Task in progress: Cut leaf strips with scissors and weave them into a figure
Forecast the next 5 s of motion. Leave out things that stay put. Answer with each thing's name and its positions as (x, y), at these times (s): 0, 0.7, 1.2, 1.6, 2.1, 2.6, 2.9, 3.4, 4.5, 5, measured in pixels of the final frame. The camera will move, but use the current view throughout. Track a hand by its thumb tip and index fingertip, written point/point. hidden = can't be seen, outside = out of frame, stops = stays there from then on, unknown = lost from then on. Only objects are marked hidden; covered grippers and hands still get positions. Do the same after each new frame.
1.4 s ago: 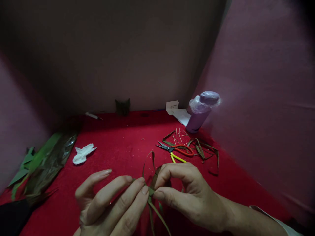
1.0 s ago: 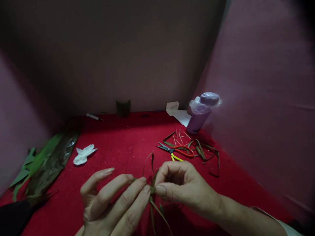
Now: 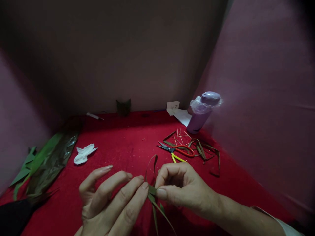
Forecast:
woven green leaf strip figure: (152, 193) (151, 194) (152, 197) (153, 197) (155, 199) (156, 200) (156, 202) (155, 202) (154, 200) (154, 203)
left hand: (139, 200)/(148, 188) (135, 195)/(147, 190) (135, 196)/(147, 193) (141, 196)/(148, 193) (141, 198)/(151, 195) (142, 197)/(151, 196) (144, 197)/(153, 197) (139, 200)/(150, 197) (138, 203)/(149, 196) (137, 204)/(149, 200)
right hand: (155, 196)/(159, 192) (155, 193)/(155, 193) (162, 195)/(154, 198) (167, 200)/(154, 199) (166, 197)/(158, 206) (168, 202)/(158, 210) (170, 205)/(159, 209) (167, 207)/(157, 207) (172, 205)/(158, 205) (167, 202)/(161, 208)

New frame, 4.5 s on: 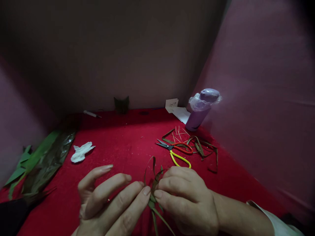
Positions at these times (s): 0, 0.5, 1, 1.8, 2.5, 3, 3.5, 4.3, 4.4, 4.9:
woven green leaf strip figure: (152, 198) (152, 201) (153, 202) (152, 196) (146, 190) (150, 192) (149, 198) (139, 187) (140, 186) (143, 185)
left hand: (135, 201)/(146, 194) (135, 202)/(147, 198) (142, 203)/(152, 200) (137, 204)/(146, 203) (130, 199)/(140, 198) (135, 200)/(146, 197) (137, 195)/(145, 197) (127, 190)/(139, 193) (128, 192)/(140, 193) (129, 192)/(143, 194)
right hand: (169, 203)/(155, 203) (164, 200)/(158, 205) (163, 197)/(160, 206) (167, 199)/(156, 198) (162, 166)/(157, 167) (161, 174)/(158, 176) (162, 187)/(145, 198) (164, 184)/(147, 193) (164, 180)/(146, 191) (159, 166)/(153, 178)

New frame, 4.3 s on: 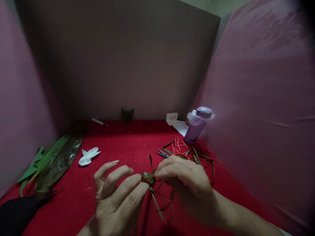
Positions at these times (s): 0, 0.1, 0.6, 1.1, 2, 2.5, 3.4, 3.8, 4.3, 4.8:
left hand: (137, 184)/(148, 186) (138, 187)/(149, 187) (139, 185)/(151, 187) (143, 186)/(151, 187) (144, 184)/(151, 188) (143, 181)/(152, 182) (144, 181)/(153, 184) (143, 183)/(153, 185) (142, 180)/(151, 187) (140, 180)/(147, 184)
right hand: (169, 176)/(157, 180) (169, 173)/(156, 179) (164, 165)/(160, 172) (163, 173)/(153, 178) (155, 183)/(153, 184) (165, 183)/(163, 188) (165, 180)/(165, 184) (164, 175)/(154, 180) (165, 181)/(163, 173) (166, 182)/(165, 173)

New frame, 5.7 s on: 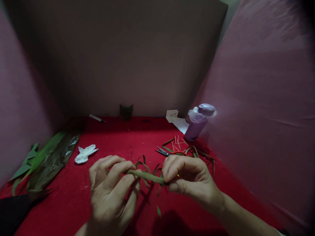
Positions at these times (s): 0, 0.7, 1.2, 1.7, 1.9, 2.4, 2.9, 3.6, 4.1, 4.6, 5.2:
woven green leaf strip figure: (145, 178) (143, 177) (141, 183) (143, 184) (144, 185) (144, 183) (148, 183) (148, 184) (150, 183) (148, 185) (152, 185)
left hand: (134, 177)/(139, 180) (134, 177)/(142, 174) (135, 178)/(142, 177) (137, 179)/(145, 179) (135, 180)/(144, 180) (138, 179)/(146, 179) (138, 182)/(147, 179) (143, 183)/(148, 181) (144, 182)/(148, 181) stops
right hand: (170, 188)/(169, 182) (167, 186)/(157, 188) (149, 172)/(145, 163) (153, 164)/(154, 166) (159, 158)/(158, 160) (168, 152)/(161, 152) (165, 191)/(156, 188) (157, 192)/(150, 195) (165, 192)/(160, 199) (157, 201)/(153, 194) (158, 193)/(161, 193)

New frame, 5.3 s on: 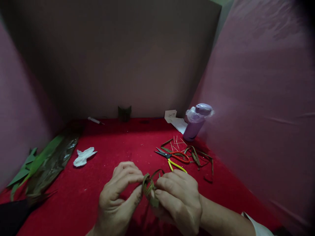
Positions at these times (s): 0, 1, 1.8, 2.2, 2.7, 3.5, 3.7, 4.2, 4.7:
woven green leaf strip figure: (149, 187) (150, 189) (149, 187) (146, 186) (141, 182) (143, 174) (139, 179) (143, 188) (138, 179)
left hand: (143, 186)/(146, 183) (144, 186)/(148, 184) (148, 187)/(149, 185) (145, 184)/(147, 185) (143, 178)/(143, 180) (142, 179)/(144, 182) (141, 181)/(143, 181) (144, 183)/(146, 187) (143, 180)/(140, 170)
right hand: (153, 193)/(157, 197) (159, 200)/(154, 199) (156, 201)/(147, 197) (162, 198)/(152, 195) (147, 202)/(145, 193) (147, 191)/(138, 186) (145, 194)/(136, 180) (153, 216)/(149, 198) (155, 158)/(148, 163)

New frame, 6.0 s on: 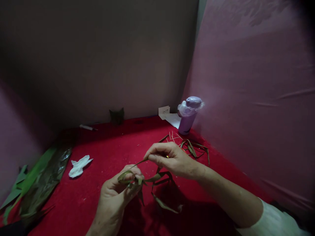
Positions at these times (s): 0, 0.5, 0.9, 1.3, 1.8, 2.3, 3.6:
left hand: (139, 183)/(135, 183) (139, 184)/(136, 180) (138, 180)/(135, 174) (135, 177)/(131, 172) (137, 180)/(132, 176) (138, 180)/(132, 176) (138, 180)/(136, 177)
right hand: (148, 159)/(145, 162) (144, 163)/(145, 168) (143, 162)/(145, 168) (154, 151)/(151, 156) (158, 170)/(152, 167) (166, 162)/(159, 161) (161, 200)/(148, 174)

